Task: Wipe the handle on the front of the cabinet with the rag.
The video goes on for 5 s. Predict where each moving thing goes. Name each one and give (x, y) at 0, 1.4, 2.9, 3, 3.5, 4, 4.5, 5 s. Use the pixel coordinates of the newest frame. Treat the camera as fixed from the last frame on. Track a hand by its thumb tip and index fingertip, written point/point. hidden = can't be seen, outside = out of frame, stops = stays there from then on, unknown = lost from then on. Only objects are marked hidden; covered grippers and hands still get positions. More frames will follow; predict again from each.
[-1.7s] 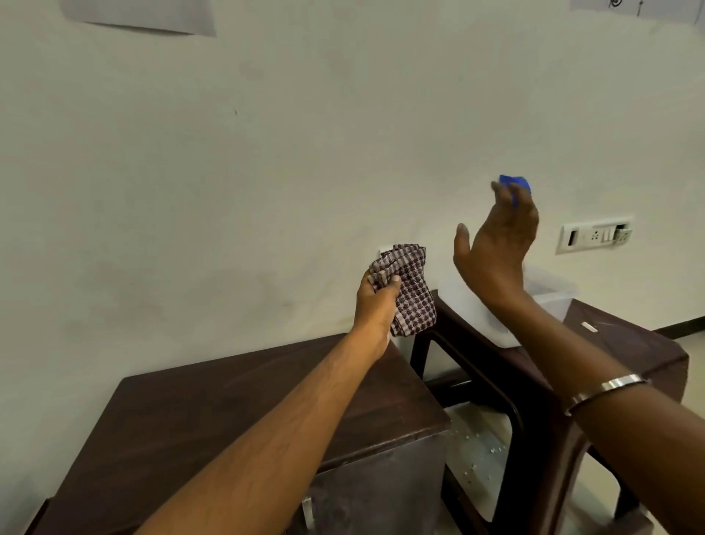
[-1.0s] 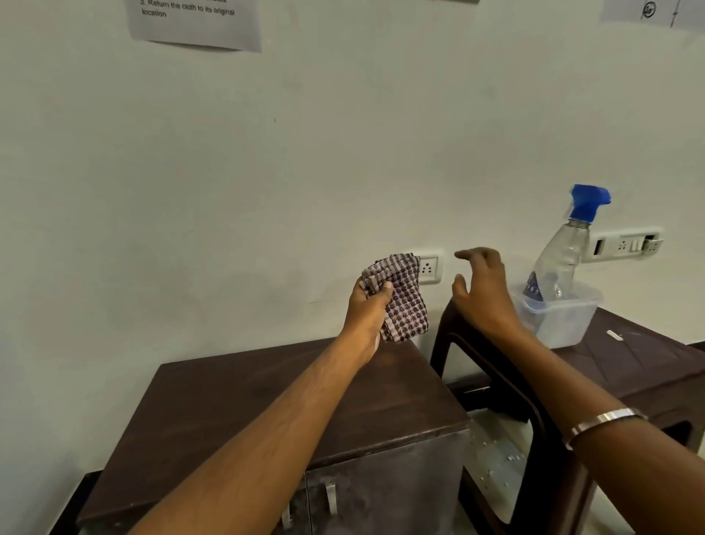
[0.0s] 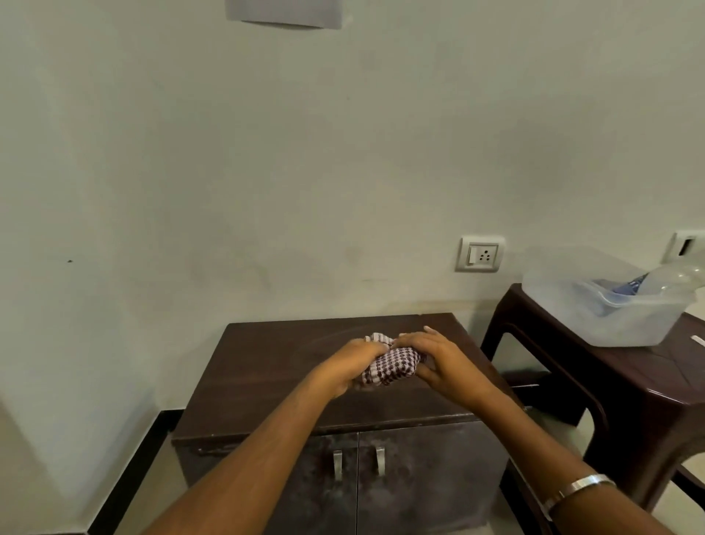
checkered rag: (389, 363) (397, 496) (387, 490) (388, 505) (386, 503) (386, 495) (381, 501) (388, 495)
left hand: (387, 347)/(391, 356) (360, 456)/(381, 463) (352, 457)/(376, 466) (350, 458)/(377, 467) (351, 459)/(377, 469) (370, 497)/(377, 466) (368, 501)/(378, 467) (363, 473)/(370, 457)
right hand: (402, 366)/(392, 345) (391, 477)/(392, 472) (378, 469)/(389, 469) (376, 484)/(389, 480) (372, 489)/(386, 478) (378, 487)/(392, 475) (375, 483)/(389, 479) (377, 466)/(391, 481)

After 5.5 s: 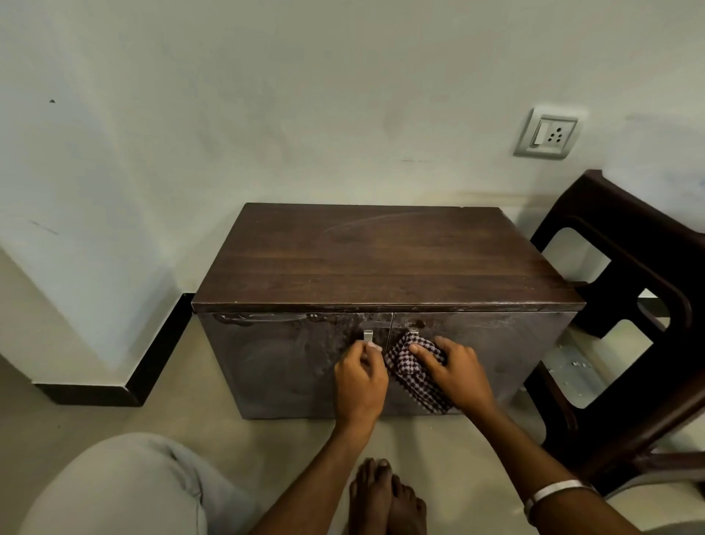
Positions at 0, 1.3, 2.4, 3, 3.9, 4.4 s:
checkered rag: (418, 372) (421, 374) (405, 385) (378, 383) (372, 374) (373, 370)
left hand: (370, 343)/(381, 352) (364, 348)/(371, 348) (350, 343)/(363, 346) (336, 346)/(347, 348) (341, 364)/(343, 348) (341, 367)/(342, 352)
right hand: (413, 344)/(427, 361) (429, 344)/(418, 357) (402, 364)/(416, 371) (374, 358)/(375, 361) (375, 342)/(380, 358) (380, 342)/(384, 357)

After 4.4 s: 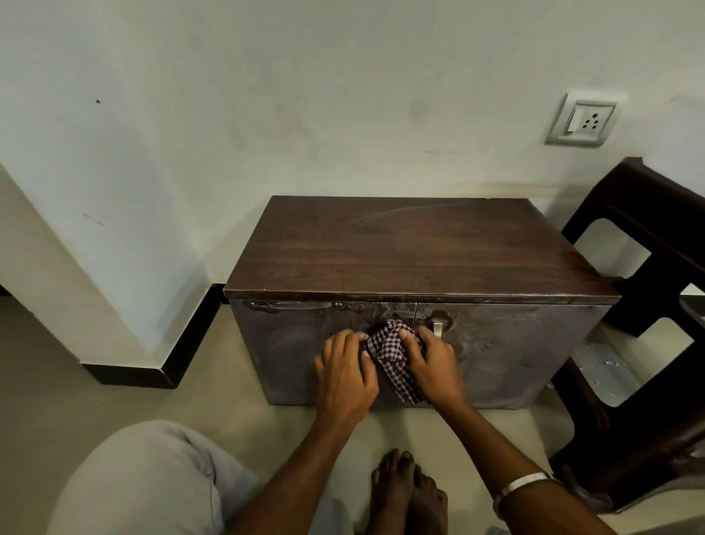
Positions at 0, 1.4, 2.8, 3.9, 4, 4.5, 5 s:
checkered rag: (395, 360) (390, 377) (394, 353) (396, 349) (396, 348) (398, 361) (395, 347)
left hand: (364, 355)/(366, 341) (362, 355)/(364, 341) (402, 355)/(397, 329) (400, 350)/(401, 332) (397, 345)/(399, 329) (387, 342)/(377, 328) (385, 352)/(378, 330)
right hand: (403, 332)/(407, 347) (384, 351)/(394, 352) (411, 328)/(395, 339) (409, 341)/(397, 338) (408, 336)/(402, 332) stops

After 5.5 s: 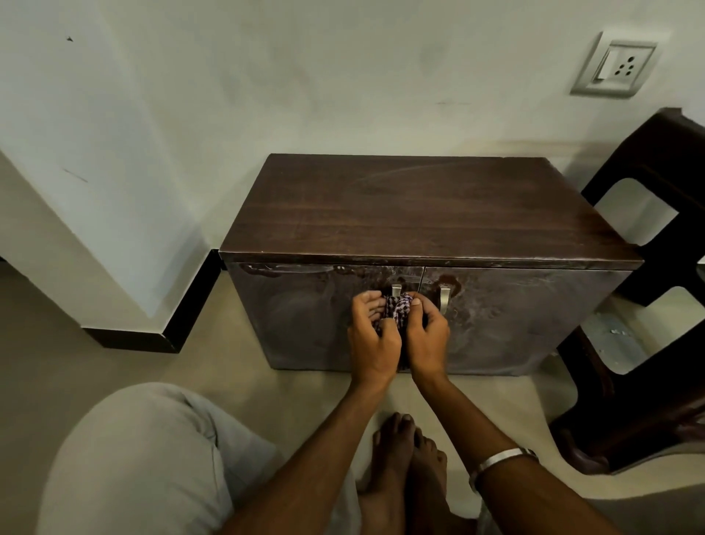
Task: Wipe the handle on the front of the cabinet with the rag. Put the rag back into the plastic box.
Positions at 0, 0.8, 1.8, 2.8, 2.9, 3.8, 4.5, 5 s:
checkered rag: (398, 313) (395, 326) (409, 341) (449, 225) (458, 212) outside outside outside
left hand: (388, 318)/(382, 293) (388, 336)/(383, 310) (404, 317)/(390, 297) (442, 193)/(435, 178) (449, 181)/(443, 158) (663, 46)/outside (611, 114)/(614, 77) (599, 128)/(604, 94)
right hand: (415, 299)/(404, 295) (409, 317)/(400, 310) (403, 329)/(402, 303) (441, 220)/(443, 198) (449, 205)/(452, 185) outside outside outside

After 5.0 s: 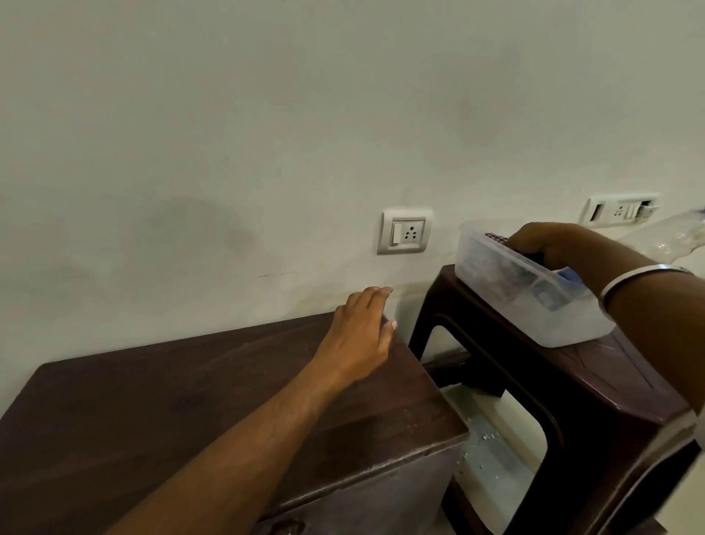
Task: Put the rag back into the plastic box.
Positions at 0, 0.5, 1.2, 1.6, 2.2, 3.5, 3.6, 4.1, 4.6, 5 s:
checkered rag: (510, 268) (508, 274) (510, 276) (528, 285) (536, 296) stops
clear spray bottle with blue nozzle: (654, 242) (654, 242) (654, 242) (654, 242) (654, 242) (676, 241) (673, 241) (616, 219) (604, 213) (603, 215)
left hand: (394, 317)/(390, 282) (390, 328)/(386, 294) (388, 336)/(383, 303) (410, 328)/(403, 291) (456, 322)/(448, 277) (484, 332)/(474, 278) (481, 329)/(470, 276) (467, 328)/(458, 279) (473, 329)/(465, 284) (471, 328)/(461, 284)
right hand: (504, 260)/(512, 268) (507, 260)/(518, 266) (504, 273)/(509, 279) (514, 268)/(511, 271) (549, 245)/(539, 242) (604, 255)/(686, 255) (608, 250)/(681, 251) (576, 226)/(634, 216) (556, 215)/(597, 204) (549, 220)/(605, 213)

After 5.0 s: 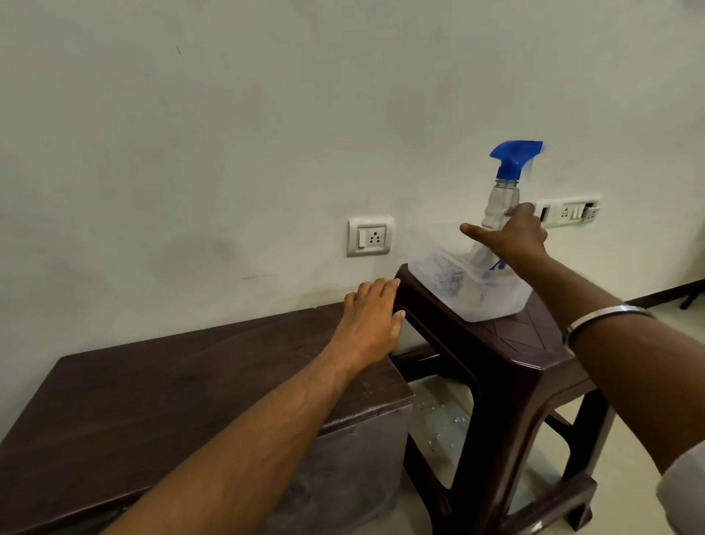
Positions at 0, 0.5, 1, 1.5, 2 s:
left hand: (402, 307)/(397, 274) (398, 302)/(392, 270) (392, 288)/(382, 256) (374, 290)/(365, 253) (372, 297)/(364, 263)
right hand: (462, 222)/(509, 215) (466, 229)/(551, 202) (485, 234)/(546, 211) (475, 279)/(486, 263) (488, 282)/(493, 274)

